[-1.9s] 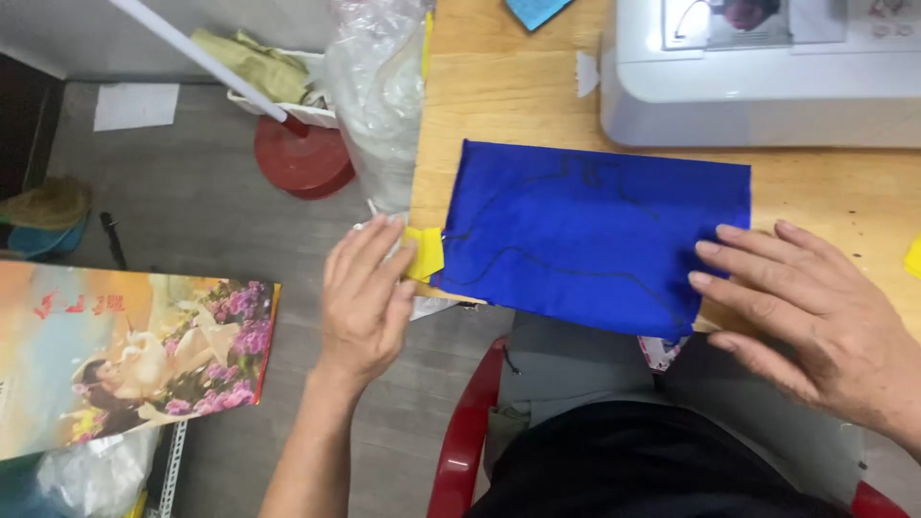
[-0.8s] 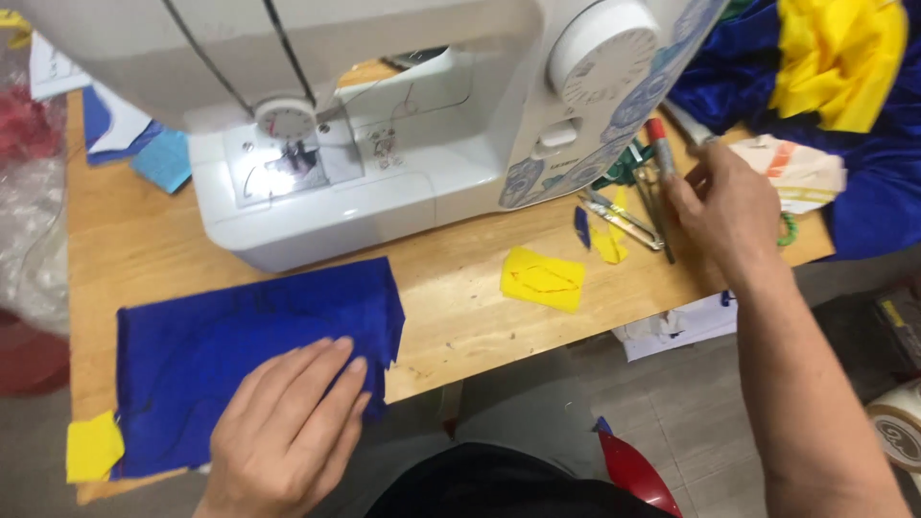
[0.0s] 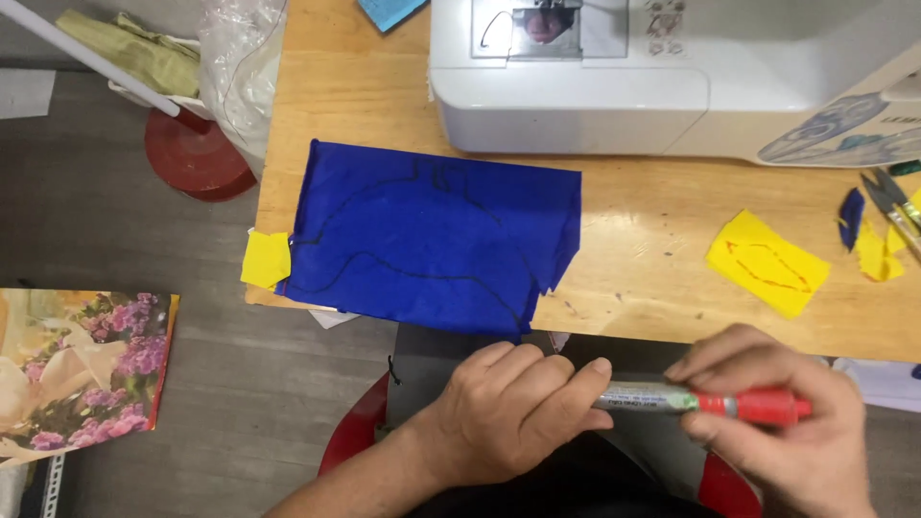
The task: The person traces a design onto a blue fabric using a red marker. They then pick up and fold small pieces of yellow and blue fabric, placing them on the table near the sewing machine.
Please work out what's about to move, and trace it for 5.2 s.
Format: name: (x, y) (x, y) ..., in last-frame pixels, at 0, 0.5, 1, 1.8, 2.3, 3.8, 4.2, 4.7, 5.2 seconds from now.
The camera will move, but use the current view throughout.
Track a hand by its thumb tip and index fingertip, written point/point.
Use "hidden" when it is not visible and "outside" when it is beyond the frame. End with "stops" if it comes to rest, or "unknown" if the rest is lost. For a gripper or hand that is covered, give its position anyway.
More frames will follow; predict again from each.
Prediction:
red marker: (676, 399) (667, 389) outside outside (736, 258) (600, 303) (600, 306) (595, 302) (587, 302)
red marker cap: (766, 299) (604, 419) (651, 386) (851, 189) stops
left hand: (611, 420)/(603, 364) (611, 434)/(579, 429) (670, 402)/(671, 425) (606, 399)/(604, 380) (487, 327)/(502, 324) (467, 278)/(495, 277) (480, 301)/(501, 280) (464, 281)/(483, 289) (514, 293)/(514, 276)
right hand: (687, 429)/(700, 397) (686, 408)/(665, 398) outside (919, 299)/outside (730, 284)/(747, 251) (592, 332)/(612, 315) (595, 336)/(612, 317) (590, 333)/(608, 318) (581, 330)/(600, 318)

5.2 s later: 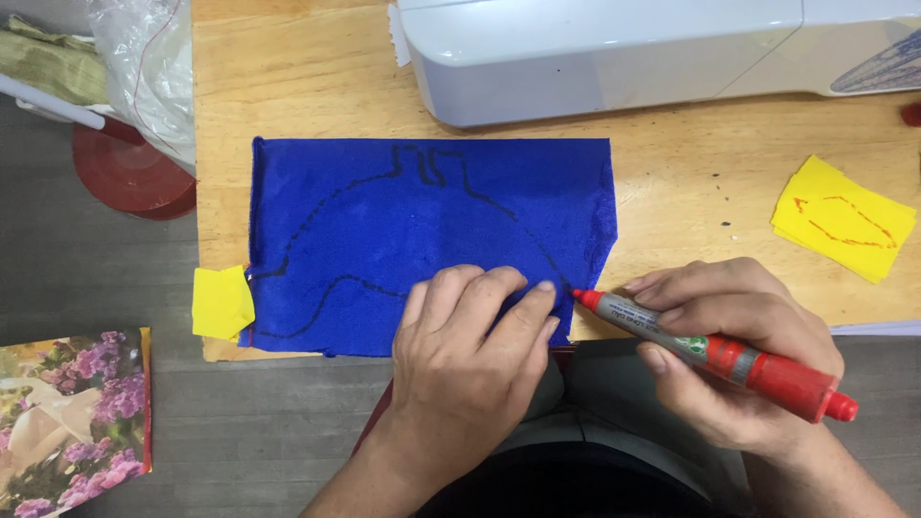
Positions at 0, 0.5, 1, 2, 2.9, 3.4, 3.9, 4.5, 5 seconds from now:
red marker: (712, 353) (730, 356) (713, 349) (750, 337) (783, 320) (775, 322) (776, 322) (773, 321) (759, 335)
left hand: (552, 313)/(548, 289) (552, 315)/(561, 274) (555, 317)/(560, 272) (521, 318)/(540, 282) (527, 304)/(517, 317) (534, 303)/(518, 317) (537, 302)/(522, 312) (541, 302)/(525, 318) (553, 310)/(542, 324)
right hand: (645, 347)/(669, 329) (662, 353)/(682, 333) (641, 345)/(664, 326) (689, 348)/(714, 318) (728, 326)/(763, 294) (715, 331)/(743, 306) (719, 333)/(746, 304) (715, 330)/(743, 302) (694, 342)/(716, 314)

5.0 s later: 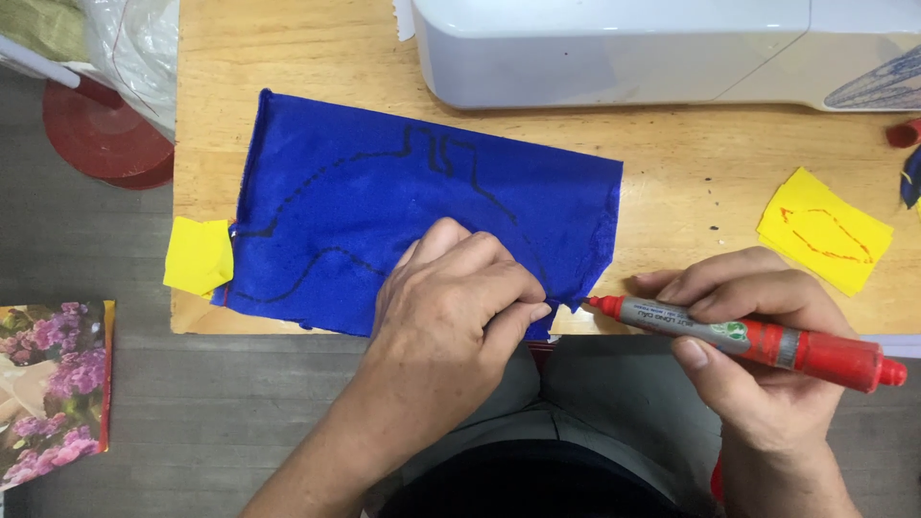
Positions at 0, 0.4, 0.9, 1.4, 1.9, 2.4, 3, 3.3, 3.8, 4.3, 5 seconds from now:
blue fabric with traced outline: (416, 216) (419, 218) (420, 217) (414, 216) (413, 218) (409, 215) (409, 215) (413, 214) (429, 220) (435, 220) (449, 221)
red marker: (744, 338) (736, 338) (748, 331) (721, 338) (712, 339) (735, 346) (739, 350) (754, 344) (751, 342) (778, 326) (653, 256)
left hand: (543, 301)/(530, 316) (538, 295)/(523, 311) (490, 292)/(529, 293) (531, 306)/(545, 263) (533, 308)/(561, 273) (522, 274)/(553, 244) (515, 292)/(544, 247) (491, 287)/(472, 255) (483, 287)/(477, 290) (532, 262)/(524, 245) (589, 385)/(566, 333)
right hand: (680, 342)/(704, 315) (665, 343)/(690, 319) (681, 333)/(704, 310) (656, 344)/(681, 316) (646, 345)/(673, 321) (671, 348)/(700, 322) (674, 356)/(696, 328) (690, 351)/(716, 321) (690, 351)/(711, 321) (731, 327)/(759, 300) (628, 305)/(615, 301)

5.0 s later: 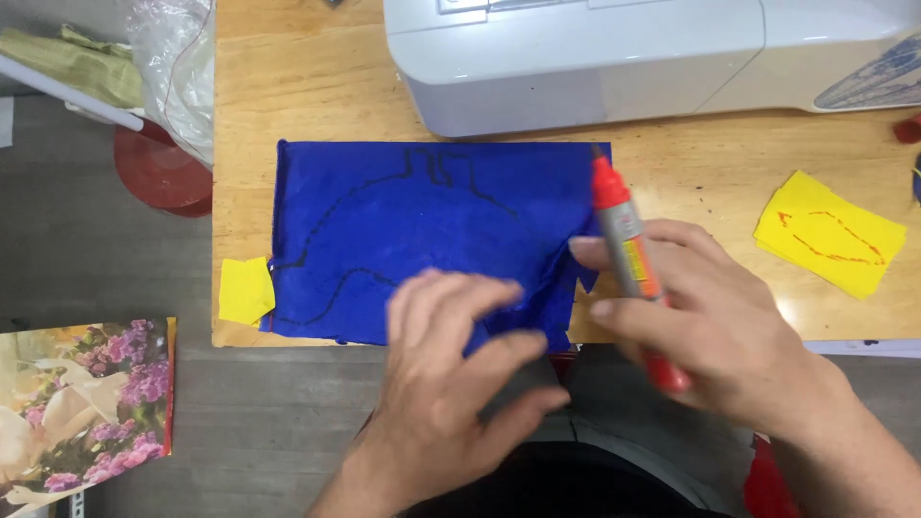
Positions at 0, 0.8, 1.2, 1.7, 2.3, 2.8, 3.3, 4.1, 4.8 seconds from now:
blue fabric with traced outline: (436, 242) (429, 248) (432, 248) (429, 247) (427, 243) (427, 242) (431, 240) (432, 245) (433, 261)
red marker: (633, 266) (697, 242) (632, 231) (636, 234) (623, 218) (614, 214) (638, 213) (659, 228) (714, 332)
left hand: (565, 391)/(541, 343) (546, 390)/(519, 342) (544, 398)/(550, 361) (529, 367)/(540, 340) (533, 347)/(567, 342) (523, 344)/(539, 339) (547, 360)/(544, 343) (517, 385)/(496, 367) (577, 267)/(579, 267)
right hand: (612, 315)/(598, 311) (659, 285)/(652, 291) (596, 295)/(598, 287) (590, 310)/(597, 288) (594, 294)/(591, 276) (600, 280)/(585, 263) (606, 280)/(602, 263) (618, 299)/(621, 284) (624, 381)/(664, 374)

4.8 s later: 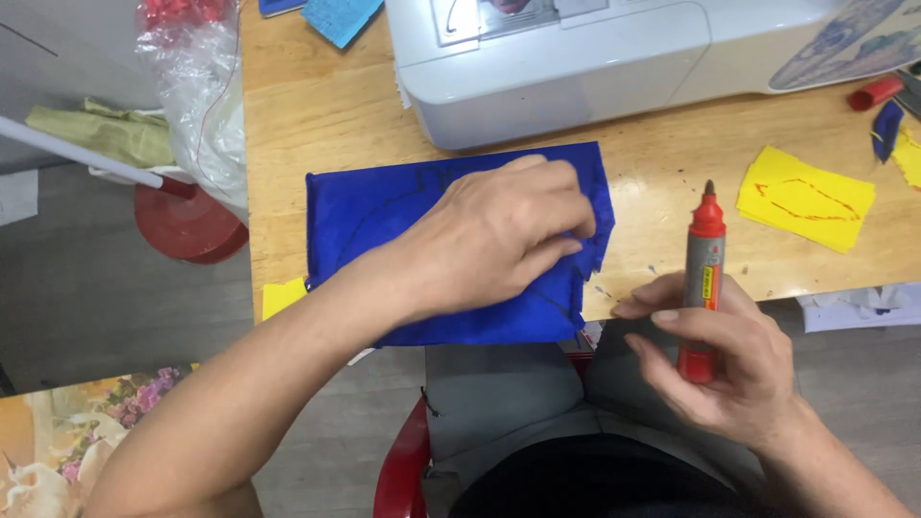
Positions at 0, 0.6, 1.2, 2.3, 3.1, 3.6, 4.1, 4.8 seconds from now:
red marker: (702, 282) (705, 278) (743, 261) (663, 252) (664, 312) (659, 315) (734, 304) (619, 316)
left hand: (575, 243)/(577, 241) (593, 243)/(590, 238) (563, 325)/(572, 312) (564, 323)/(566, 322) (570, 330)/(576, 319) (565, 330)/(574, 320) (589, 354)/(565, 322) (241, 371)/(239, 362)
right hand: (631, 341)/(663, 324) (633, 332)/(667, 316) (710, 299)/(722, 270) (639, 274)/(635, 270) (627, 331)/(644, 334) (621, 337)/(638, 337) (722, 347)/(714, 293) (612, 344)/(589, 324)

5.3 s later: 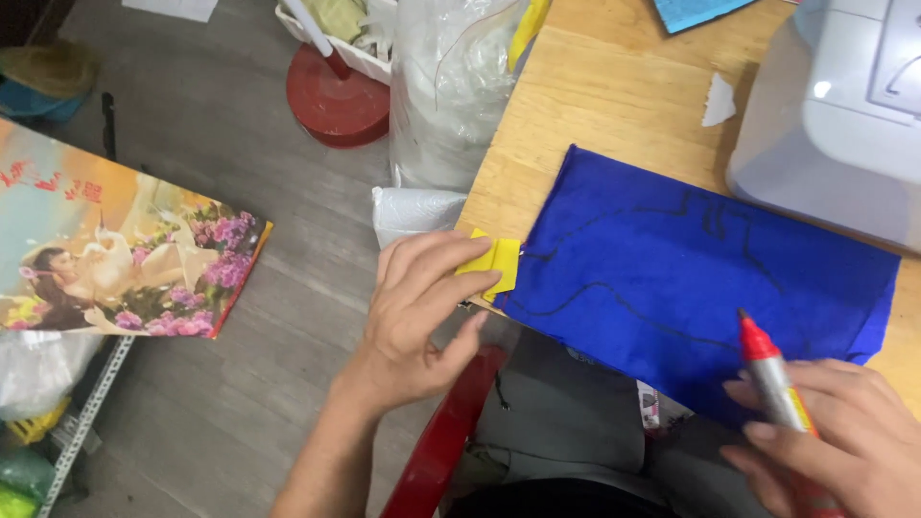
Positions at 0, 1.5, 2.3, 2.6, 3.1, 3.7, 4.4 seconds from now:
blue fabric with traced outline: (691, 281) (678, 289) (680, 294) (679, 298) (688, 307) (688, 317) (704, 316)
red marker: (789, 417) (566, 299) (564, 299) (547, 310) (638, 379) (777, 393) (879, 448)
small plain yellow fabric piece: (492, 265) (513, 251) (512, 281) (502, 254) (497, 255) (486, 260) (490, 258)
left hand: (484, 307)/(493, 283) (493, 289)/(488, 285) (479, 291)/(496, 297) (475, 307)/(481, 305) (480, 312)/(505, 310) (495, 326)/(510, 321) (502, 318)/(515, 318)
right hand: (719, 450)/(750, 431) (522, 310)/(536, 290) (530, 314)/(526, 293) (541, 320)/(516, 300) (645, 397)/(607, 372) (756, 422)/(734, 389) (850, 458)/(834, 446)

